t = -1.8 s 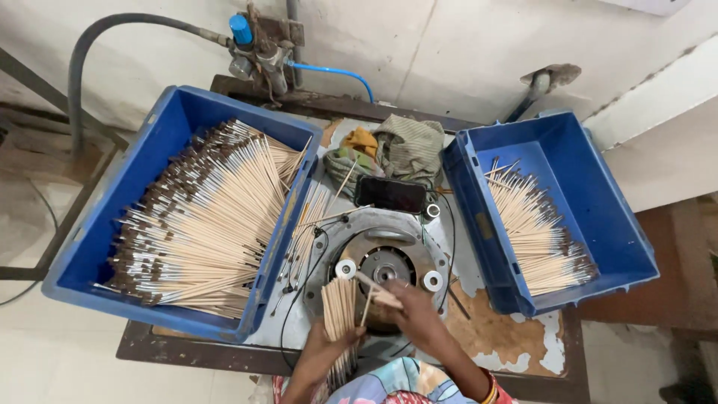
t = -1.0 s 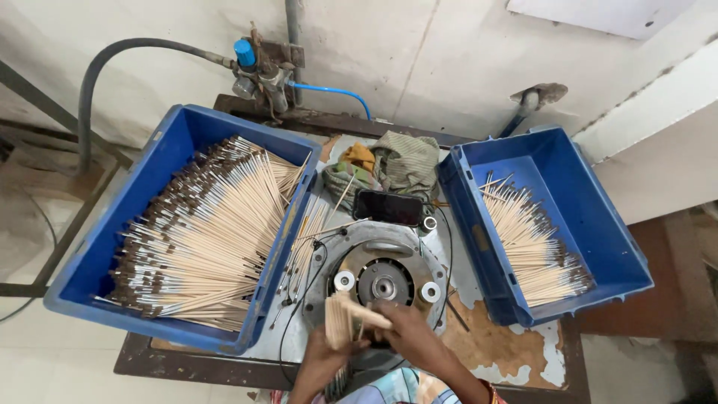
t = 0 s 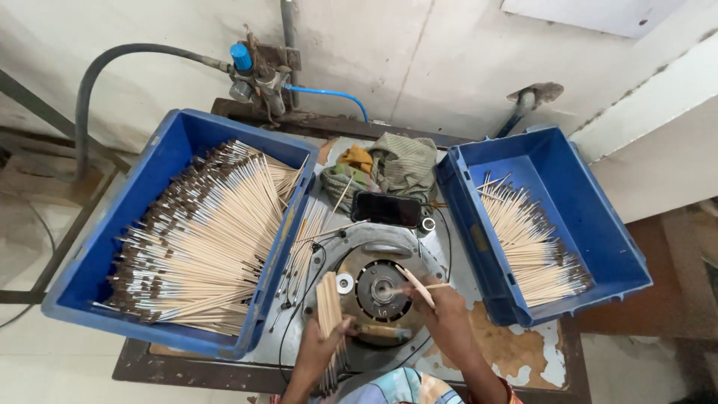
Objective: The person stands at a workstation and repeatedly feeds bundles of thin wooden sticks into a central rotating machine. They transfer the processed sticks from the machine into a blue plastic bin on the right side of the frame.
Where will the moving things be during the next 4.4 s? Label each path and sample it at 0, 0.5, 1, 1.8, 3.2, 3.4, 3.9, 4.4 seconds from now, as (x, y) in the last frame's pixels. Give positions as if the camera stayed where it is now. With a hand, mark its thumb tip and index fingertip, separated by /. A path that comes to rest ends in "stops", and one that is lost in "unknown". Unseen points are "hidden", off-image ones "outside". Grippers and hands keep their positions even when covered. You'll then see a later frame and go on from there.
small bunch of wooden paintbrushes: (418, 287) (391, 289) (381, 282) (381, 280) (385, 281) (380, 284) (419, 286) (392, 288)
left hand: (351, 323)/(345, 312) (353, 334)/(346, 324) (343, 326)/(340, 318) (350, 328)/(349, 322) (353, 327)/(349, 324) (345, 330)/(342, 323) (353, 329)/(351, 322) (355, 333)/(355, 324)
right hand: (406, 307)/(400, 296) (386, 295)/(384, 291) (404, 287)/(395, 271) (402, 289)/(399, 282) (413, 288)/(407, 279) (400, 293)/(394, 276) (403, 306)/(401, 296) (393, 301)/(386, 287)

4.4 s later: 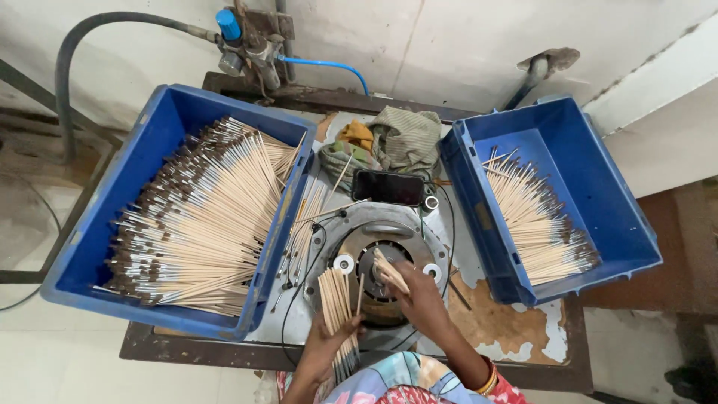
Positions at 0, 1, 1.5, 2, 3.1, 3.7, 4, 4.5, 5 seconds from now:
large bundle of wooden paintbrushes: (337, 316) (351, 314) (334, 319) (342, 320) (338, 315) (333, 323) (345, 314) (337, 323) (332, 312)
small bunch of wooden paintbrushes: (392, 274) (393, 292) (380, 274) (382, 271) (387, 273) (377, 272) (376, 303) (383, 274) (400, 275)
right hand: (392, 287)/(385, 273) (385, 312)/(390, 301) (393, 280)/(385, 270) (404, 281)/(398, 261) (393, 283)/(389, 268) (398, 281)/(392, 263) (385, 304)/(381, 285) (402, 280)/(397, 267) (401, 283)/(411, 284)

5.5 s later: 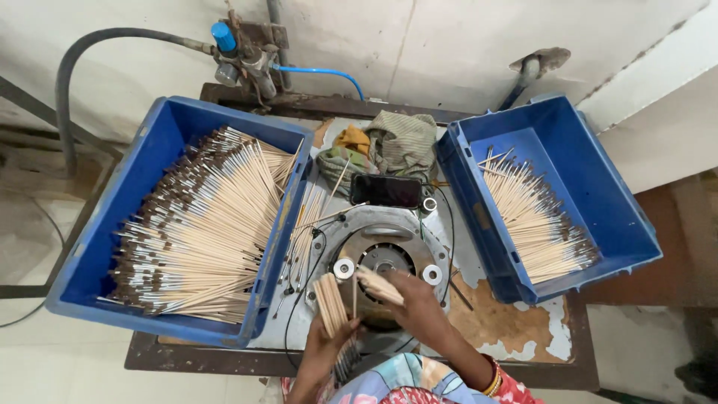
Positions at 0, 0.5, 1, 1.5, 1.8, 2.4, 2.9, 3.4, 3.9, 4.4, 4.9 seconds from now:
large bundle of wooden paintbrushes: (334, 316) (335, 325) (340, 311) (331, 320) (339, 319) (339, 317) (338, 327) (339, 317) (332, 324) (352, 328) (333, 324)
small bunch of wooden paintbrushes: (381, 287) (379, 275) (404, 292) (382, 276) (403, 293) (378, 299) (381, 275) (402, 292) (386, 275) (384, 319) (379, 272)
left hand: (352, 320)/(349, 310) (345, 321)/(344, 311) (356, 323)/(358, 315) (347, 324)/(344, 315) (355, 321)/(353, 309) (357, 324)/(356, 314) (348, 323)/(346, 312) (354, 324)/(356, 312) (348, 326)/(344, 319) (369, 335)/(369, 320) (342, 323)/(343, 314)
right hand: (383, 287)/(382, 272) (399, 281)/(392, 259) (393, 311)/(391, 294) (393, 285)/(388, 268) (387, 312)/(391, 297) (390, 303)/(384, 280) (398, 284)/(393, 262) (388, 313)/(391, 295) (393, 286)/(387, 270) (385, 337)/(386, 326) (394, 282)/(391, 263)

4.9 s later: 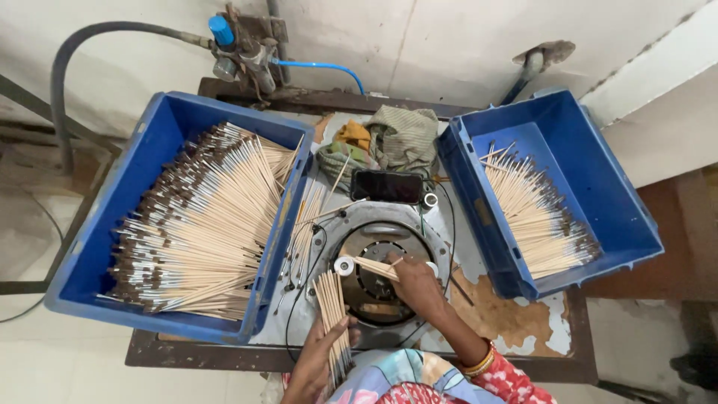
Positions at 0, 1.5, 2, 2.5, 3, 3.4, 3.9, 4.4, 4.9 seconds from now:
large bundle of wooden paintbrushes: (333, 320) (169, 250) (179, 247) (173, 267) (187, 230) (146, 241) (244, 266) (349, 359) (323, 348)
small bunch of wooden paintbrushes: (379, 268) (553, 255) (550, 256) (562, 255) (564, 247) (558, 242) (546, 267) hidden hidden
left hand: (342, 319)/(343, 311) (214, 242)/(199, 236) (187, 275)/(203, 231) (201, 285)/(200, 260) (209, 239)/(187, 211) (168, 231)/(135, 215) (245, 242)/(241, 230) (341, 337)/(342, 318) (345, 335)/(334, 321)
right hand: (394, 278)/(391, 259) (560, 253)/(564, 238) (560, 252)/(564, 255) (564, 250)/(568, 257) (570, 248)/(574, 253) (562, 246)/(567, 251) (440, 254)/(441, 245) (337, 319)/(337, 307) (415, 290)/(409, 292)

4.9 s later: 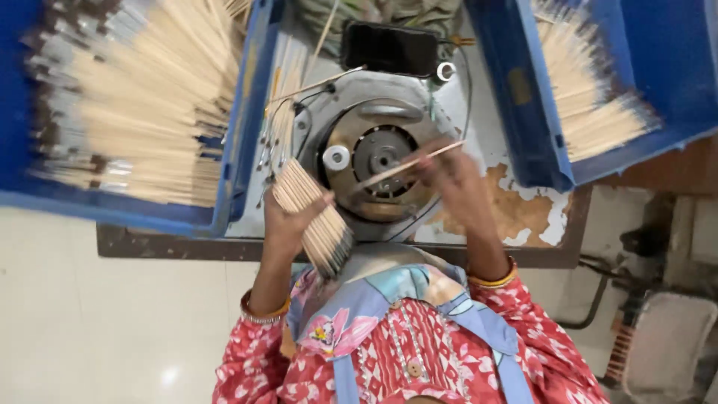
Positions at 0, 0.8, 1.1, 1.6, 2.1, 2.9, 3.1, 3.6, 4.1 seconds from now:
large bundle of wooden paintbrushes: (312, 218) (320, 234) (318, 219) (334, 228) (323, 235) (323, 220) (326, 221) (316, 212) (337, 210)
small bunch of wooden paintbrushes: (411, 164) (410, 184) (434, 162) (453, 157) (394, 162) (388, 148) (402, 153) (379, 143) (376, 185)
left hand: (336, 205)/(323, 190) (342, 222)/(329, 188) (338, 205)/(323, 175) (356, 215)/(344, 178) (336, 216)/(329, 190) (335, 204)/(327, 182) (343, 208)/(330, 181) (327, 196)/(309, 180) (364, 212)/(365, 173)
right hand: (424, 158)/(415, 159) (405, 186)/(403, 173) (383, 187)/(379, 184) (428, 169)/(424, 174) (411, 170)/(408, 147) (403, 156)/(401, 143) (395, 165)/(392, 154) (404, 155)/(397, 136) (390, 194)/(386, 184)

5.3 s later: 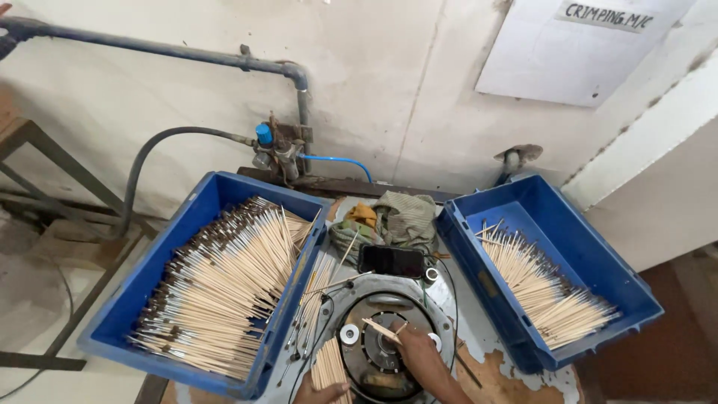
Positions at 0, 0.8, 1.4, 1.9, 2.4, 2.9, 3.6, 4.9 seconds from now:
large bundle of wooden paintbrushes: (330, 373) (328, 396) (337, 400) (344, 398) outside outside (344, 398) outside
small bunch of wooden paintbrushes: (385, 332) (378, 331) (380, 331) (362, 369) (376, 336) (385, 335) (404, 339) (368, 362)
left hand: (345, 386)/(338, 365) (342, 383)/(326, 369) (350, 383)/(337, 364) (367, 394)/(364, 361) (332, 389)/(321, 372) (347, 380)/(329, 365) (361, 387)/(350, 371) (359, 397)/(350, 371)
right hand: (396, 343)/(394, 329) (398, 342)/(389, 328) (404, 341)/(398, 331) (380, 377)/(376, 359) (396, 344)/(388, 332) (402, 343)/(397, 331) (399, 359)/(398, 349) (379, 369)/(375, 351)

